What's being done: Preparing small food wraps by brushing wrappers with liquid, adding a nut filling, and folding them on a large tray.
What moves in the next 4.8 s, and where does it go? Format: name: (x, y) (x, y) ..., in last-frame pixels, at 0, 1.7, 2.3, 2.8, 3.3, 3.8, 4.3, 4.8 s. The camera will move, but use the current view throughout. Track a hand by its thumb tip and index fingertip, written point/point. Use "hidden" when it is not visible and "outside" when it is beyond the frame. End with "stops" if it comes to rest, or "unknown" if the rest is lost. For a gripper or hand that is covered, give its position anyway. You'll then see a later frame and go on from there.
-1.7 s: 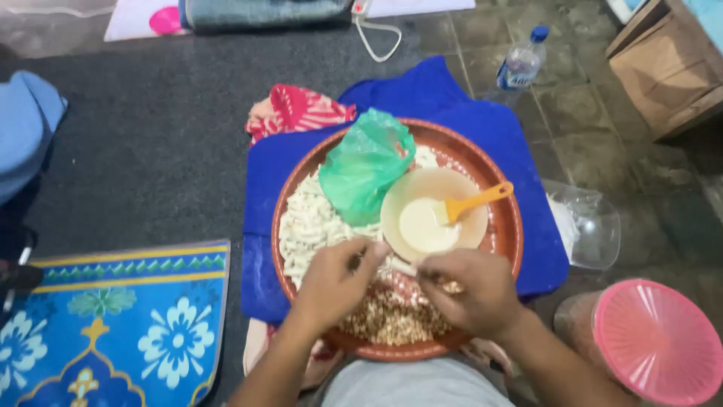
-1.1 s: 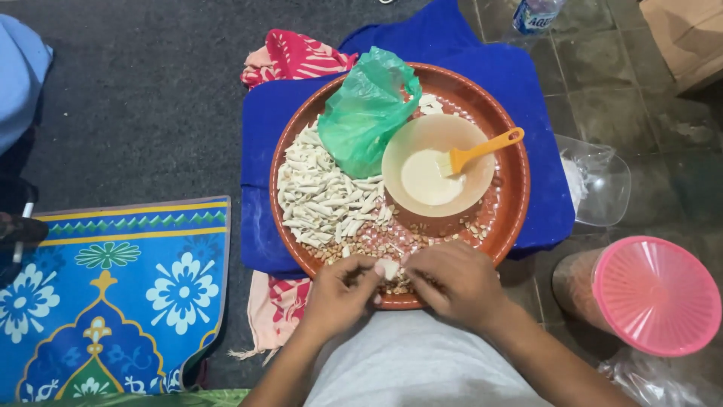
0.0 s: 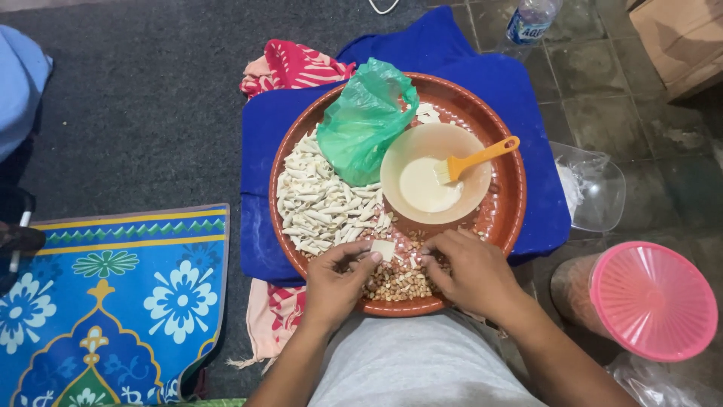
small square pastry wrapper: (383, 250) (391, 252) (392, 232) (404, 234) (404, 236) (412, 239) (417, 244) (416, 244)
left hand: (377, 259)/(368, 248) (391, 260)/(383, 251) (388, 246)/(380, 233) (395, 254)/(395, 241) (398, 252)/(390, 225) (406, 252)/(393, 228) (401, 258)/(392, 221) (407, 263)/(392, 224)

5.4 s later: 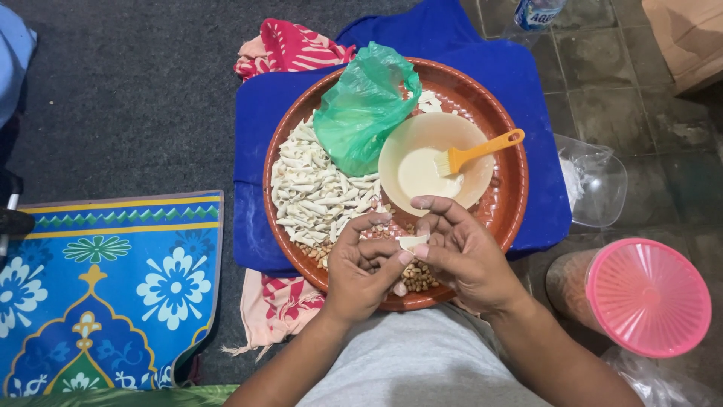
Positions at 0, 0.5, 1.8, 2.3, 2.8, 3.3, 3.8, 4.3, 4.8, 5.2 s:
orange pastry brush: (478, 151) (478, 151) (478, 151) (478, 151) (478, 151) (478, 151) (476, 153) (518, 170) (496, 181) (489, 193)
small square pastry wrapper: (412, 242) (404, 243) (404, 243) (398, 238) (398, 235) (391, 219) (391, 212) (404, 167) (424, 163) (426, 160)
left hand: (403, 257)/(384, 219) (398, 253)/(373, 225) (394, 247)/(371, 225) (397, 247)/(365, 228) (396, 242)/(360, 222) (387, 220)/(354, 200) (384, 210)/(361, 190) (401, 169)/(370, 158) (424, 167)/(391, 160) (419, 160)/(387, 156)
right hand: (417, 251)/(415, 202) (412, 254)/(421, 209) (413, 249)/(418, 210) (408, 250)/(418, 212) (430, 238)/(438, 204) (509, 162)/(539, 136) (481, 150)/(485, 142) (556, 175)/(542, 165) (526, 191)/(519, 181) (517, 204)/(512, 195)

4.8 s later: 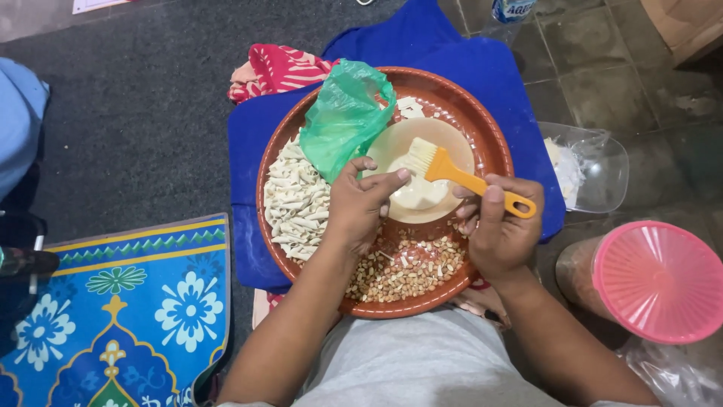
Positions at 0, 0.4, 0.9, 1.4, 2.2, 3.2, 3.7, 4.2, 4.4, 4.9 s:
orange pastry brush: (468, 180) (463, 192) (461, 168) stops
small square pastry wrapper: (403, 167) (404, 164) (399, 172) (408, 181) (417, 189) (414, 194) (418, 195) (413, 197) (415, 198) (419, 201)
left hand: (402, 171)/(372, 167) (396, 165)/(367, 164) (391, 172)/(362, 169) (403, 184)/(372, 173) (415, 192)/(375, 175) (406, 194)/(381, 174) (410, 204)/(386, 174) (404, 198)/(379, 171) (407, 200)/(381, 175) (407, 202)/(385, 174)
right hand: (500, 187)/(494, 177) (492, 201)/(488, 192) (467, 167)/(486, 150) (417, 186)/(417, 175) (428, 196)/(418, 192) (423, 200)/(421, 190) (424, 203)/(427, 194) (427, 208)/(430, 199) (423, 208)/(428, 197) (428, 205)/(433, 195)

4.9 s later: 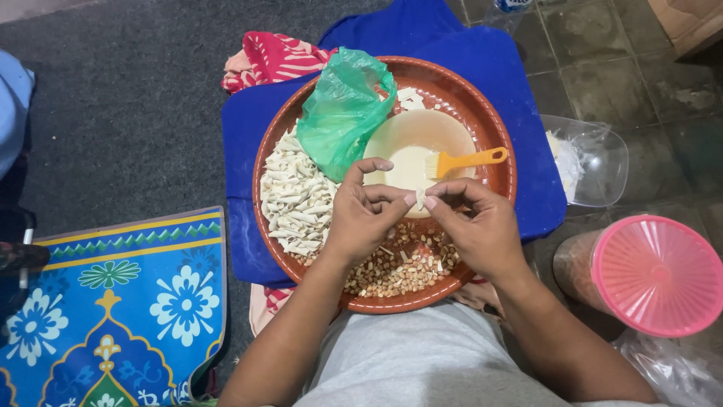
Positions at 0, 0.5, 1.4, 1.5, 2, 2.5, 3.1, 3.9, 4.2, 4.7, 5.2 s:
green plastic bag: (346, 109) (346, 109) (346, 109) (346, 109) (346, 109) (346, 109) (351, 101) (307, 126) (298, 127) (302, 131) (306, 125)
left hand: (408, 200)/(385, 171) (411, 205)/(388, 175) (271, 198)/(268, 194) (271, 194)/(271, 189) (264, 194)/(263, 182) (332, 274)/(326, 260) (366, 143)/(359, 129) (291, 167)/(283, 164) stops
right hand: (429, 202)/(434, 192) (428, 205)/(424, 190) (443, 238)/(435, 227) (441, 240)/(434, 229) (438, 240)/(430, 232) (422, 253)/(419, 237) (414, 272)/(402, 260) (313, 146)/(326, 141) (322, 143)/(333, 138) (333, 136)/(338, 128) (326, 141)/(336, 141)

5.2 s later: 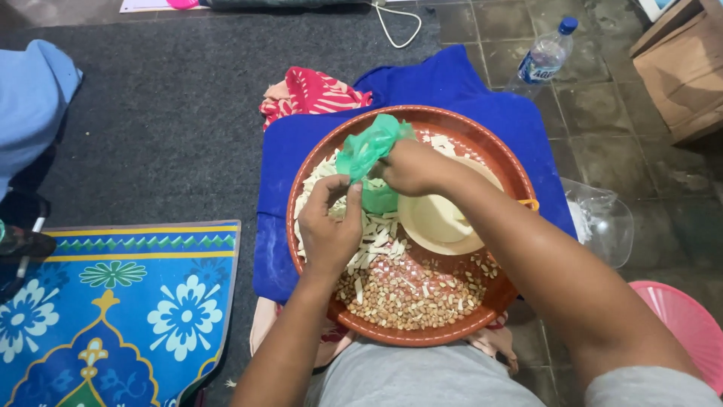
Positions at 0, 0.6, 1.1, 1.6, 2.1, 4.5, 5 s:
green plastic bag: (372, 154) (371, 163) (371, 162) (375, 160) (384, 163) stops
small square pastry wrapper: hidden hidden hidden hidden (409, 204) (422, 297) (410, 304)
left hand: (357, 184)/(350, 184) (356, 185)/(350, 184) (360, 186)/(353, 185) (361, 184)/(355, 184) (377, 238)/(365, 222) (414, 305)/(419, 291) (404, 311)/(409, 296)
right hand: (379, 171)/(384, 172) (379, 165)/(386, 160) (383, 163)/(389, 156) (374, 157)/(380, 148) (416, 204)/(422, 196) unknown

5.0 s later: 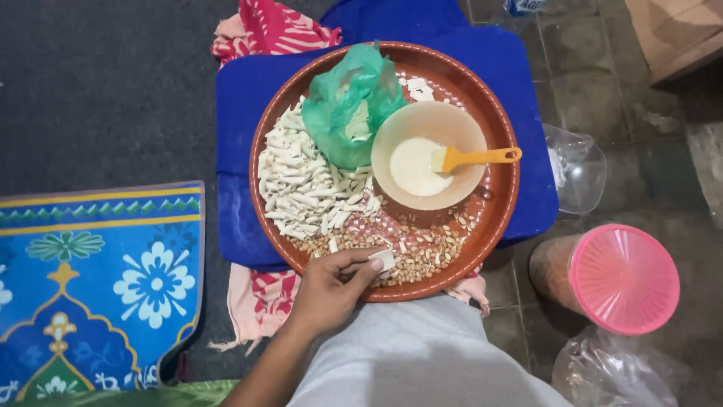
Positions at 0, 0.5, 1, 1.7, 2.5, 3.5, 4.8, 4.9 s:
orange pastry brush: (476, 157) (476, 157) (482, 168) (490, 174) (501, 191) (482, 183) stops
small square pastry wrapper: (383, 261) (382, 269) (385, 213) (416, 168) (415, 165) (407, 180) (428, 194) (428, 193)
left hand: (377, 269)/(382, 253) (379, 278)/(382, 257) (383, 222)/(377, 204) (408, 171)/(393, 153) (405, 168)/(386, 152) (397, 187)/(377, 172) (418, 200)/(395, 186) (418, 200)/(394, 187)

